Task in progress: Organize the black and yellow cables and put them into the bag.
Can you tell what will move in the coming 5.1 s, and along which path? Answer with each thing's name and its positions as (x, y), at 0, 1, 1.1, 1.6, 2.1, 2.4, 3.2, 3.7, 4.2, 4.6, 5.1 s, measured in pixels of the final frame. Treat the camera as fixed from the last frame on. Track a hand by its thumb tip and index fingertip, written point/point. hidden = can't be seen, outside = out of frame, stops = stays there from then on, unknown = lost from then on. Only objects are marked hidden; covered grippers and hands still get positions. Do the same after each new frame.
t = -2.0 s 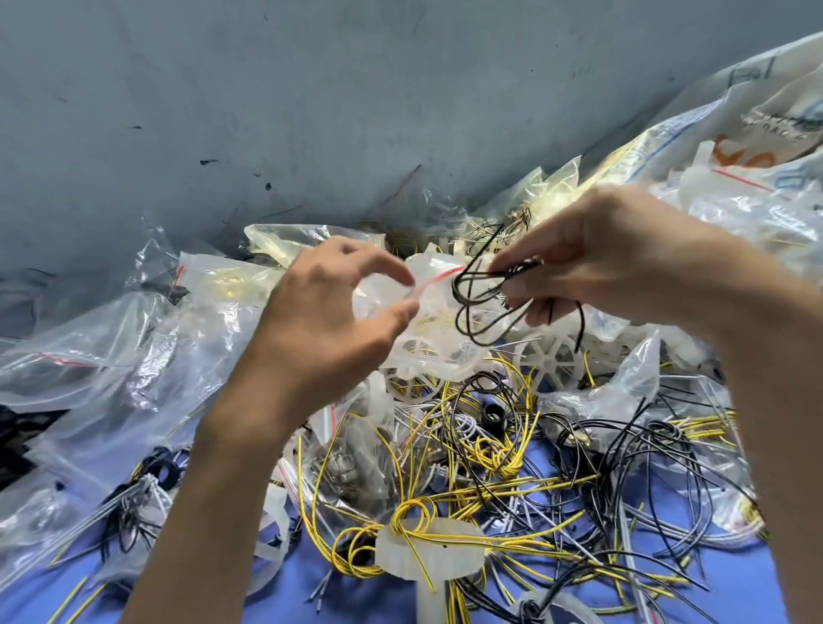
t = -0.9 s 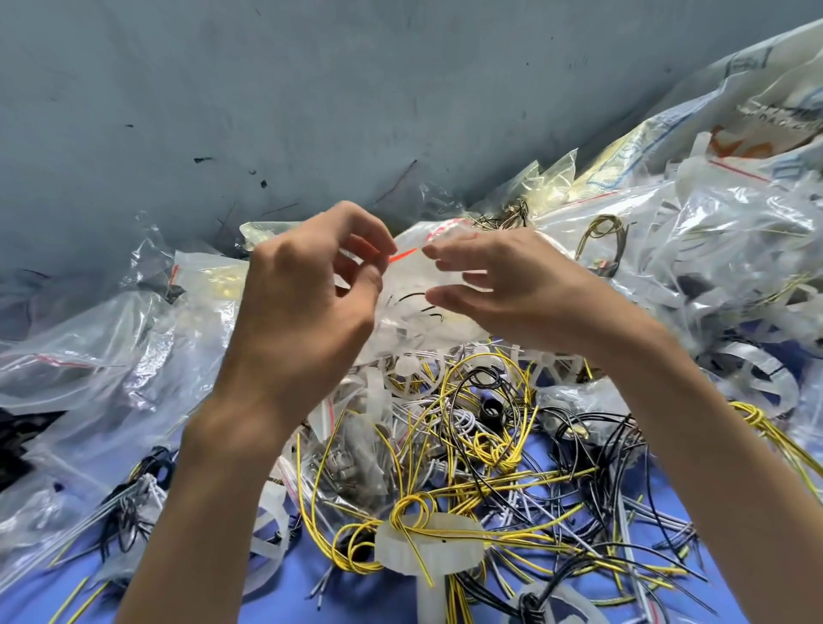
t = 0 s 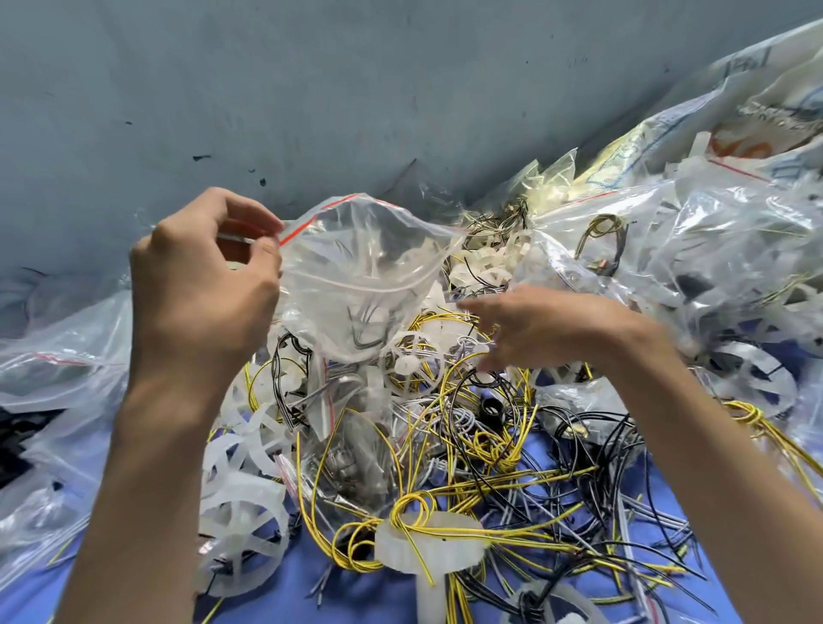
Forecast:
large clear zip bag with red strip: (360, 280) (365, 289) (368, 288) (412, 285) (452, 318) stops
coiled black cable bundle: (369, 322) (376, 328) (378, 324) (412, 314) hidden hidden (435, 320) stops
loose black cable bundle: (482, 407) (490, 410) (489, 396) (498, 339) (504, 315) (502, 329) (462, 465) stops
knotted yellow cable bundle: (495, 435) (495, 435) (495, 435) (495, 435) (495, 435) (495, 435) (521, 432) (526, 359) (503, 284) (460, 256) (470, 259)
left hand: (269, 228)/(289, 225) (282, 237)/(294, 235) (285, 235)/(295, 233) (406, 248)/(405, 243) (463, 257)/(458, 280) (474, 302)/(470, 315) (436, 278)/(432, 299) (446, 288)/(444, 303) (478, 308)/(473, 319) (430, 259)/(437, 290) (466, 263)/(483, 276)
right hand: (471, 364)/(445, 289) (500, 403)/(501, 397) (497, 378)/(500, 381) (497, 276)/(471, 286) (494, 245)/(475, 252) (476, 284)/(467, 277) (520, 429)/(504, 410) (495, 337)/(488, 330) (471, 251)/(473, 268) (504, 284)/(467, 296) (482, 309)/(440, 299)

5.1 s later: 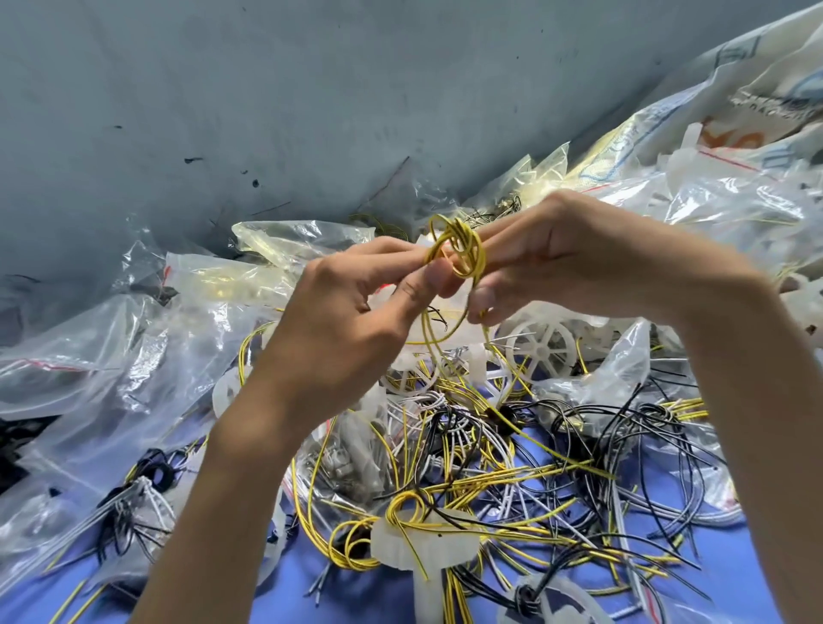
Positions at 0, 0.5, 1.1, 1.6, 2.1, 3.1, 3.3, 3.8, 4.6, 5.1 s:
knotted yellow cable bundle: (457, 255) (449, 236) (435, 246) (463, 229) (522, 179) (563, 127) (556, 142) (568, 141) (527, 150) (473, 273)
left hand: (453, 258)/(471, 271) (435, 250)/(487, 221) (413, 228)/(438, 186) (496, 304)/(494, 253) (491, 299)/(509, 293) (472, 301)/(476, 312) (471, 297)/(472, 290) (470, 306)/(464, 265) (456, 306)/(459, 251) (472, 321)/(473, 259)
right hand: (470, 305)/(429, 295) (435, 281)/(413, 265) (436, 294)/(438, 276) (459, 288)/(462, 274) (477, 244)/(461, 217) (492, 192)/(500, 182) (499, 200)/(493, 202) (504, 195)/(499, 185) (499, 220)/(489, 201) (489, 302)/(514, 326)

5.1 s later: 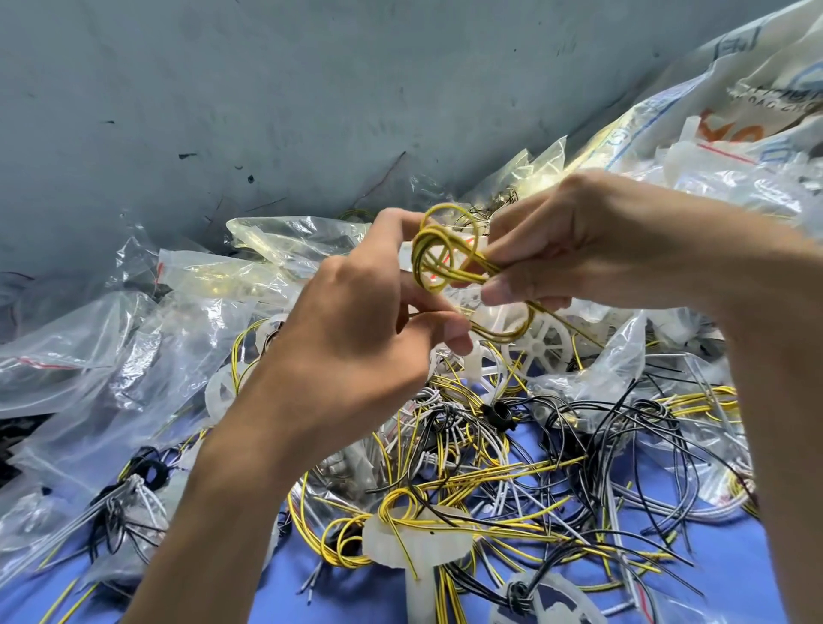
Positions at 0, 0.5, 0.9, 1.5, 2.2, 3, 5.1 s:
large clear zip bag with red strip: (450, 299) (450, 299) (450, 299) (450, 299) (450, 299) (431, 282) (381, 264)
coiled black cable bundle: hidden hidden hidden (427, 317) (424, 316) (421, 315) (399, 332)
knotted yellow cable bundle: (460, 268) (473, 302) (440, 297) (570, 226) (557, 290) (444, 264) (413, 286)
left hand: (463, 317)/(463, 254) (481, 317)/(484, 235) (461, 311)/(431, 225) (392, 232)/(409, 219) (439, 270)/(427, 276) (398, 310)/(421, 207) (331, 167)/(335, 176)
right hand: (478, 297)/(505, 322) (482, 327)/(467, 365) (446, 334)/(427, 360) (563, 249)/(583, 277) (560, 308)/(591, 332) (443, 271)/(475, 298) (466, 200)/(481, 188)

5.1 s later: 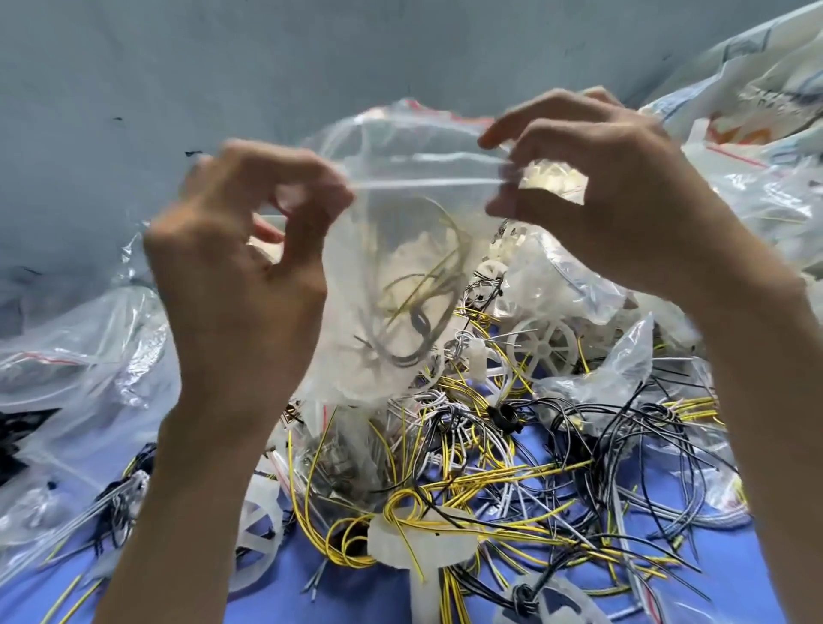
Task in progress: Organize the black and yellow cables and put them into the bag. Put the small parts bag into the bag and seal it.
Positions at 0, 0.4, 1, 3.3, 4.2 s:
large clear zip bag with red strip: (392, 264) hidden hidden (356, 467) (425, 486)
coiled black cable bundle: (409, 332) hidden hidden (316, 515) (332, 512)
knotted yellow cable bundle: (422, 286) hidden hidden (313, 554) (340, 539)
small clear bag of screws and caps: (347, 457) hidden hidden hidden (480, 243)

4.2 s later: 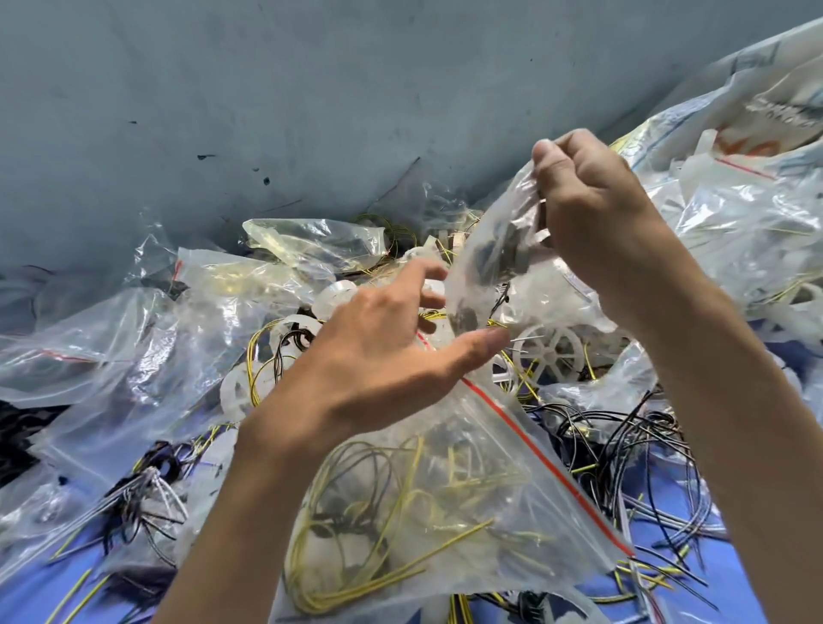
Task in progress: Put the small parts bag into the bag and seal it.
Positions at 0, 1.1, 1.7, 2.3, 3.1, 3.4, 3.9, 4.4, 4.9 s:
small clear bag of screws and caps: (495, 251) (457, 247) (468, 254) (447, 244) (460, 249) (456, 243) (401, 224) (399, 177) (409, 180)
left hand: (513, 336)/(469, 268) (430, 257)/(445, 260) (429, 248)/(434, 252) (447, 274)/(438, 259) (459, 273)/(466, 279) (430, 240)/(460, 253) (373, 199)/(415, 210) (457, 279)/(448, 257) (445, 240)/(443, 253)
right hand: (537, 137)/(532, 178) (457, 209)/(451, 237) (477, 164)/(445, 202) (456, 181)/(451, 172) (476, 155)/(460, 148) (492, 138)/(461, 136) (438, 309)/(409, 269) (435, 249)/(440, 232) (426, 239)/(438, 257)

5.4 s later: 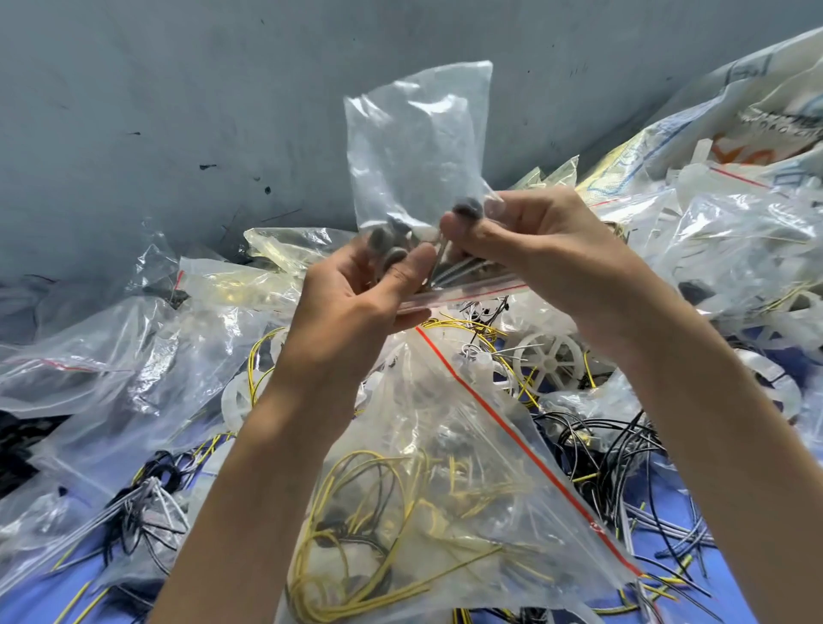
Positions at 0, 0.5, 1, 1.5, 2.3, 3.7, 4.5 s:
small clear bag of screws and caps: (431, 199) (434, 235) (447, 301) (435, 269) (436, 252) (444, 234) (445, 238)
left hand: (438, 245)/(440, 247) (428, 261)/(427, 244) (410, 309)/(433, 292) (437, 280)/(433, 244) (429, 277)/(422, 236) (454, 263)/(446, 244) (440, 252)/(450, 225)
right hand: (436, 225)/(439, 255) (449, 257)/(446, 231) (477, 281)/(449, 267) (485, 243)/(451, 243) (455, 253)/(452, 238) (457, 240)/(446, 200) (443, 220)/(462, 211)

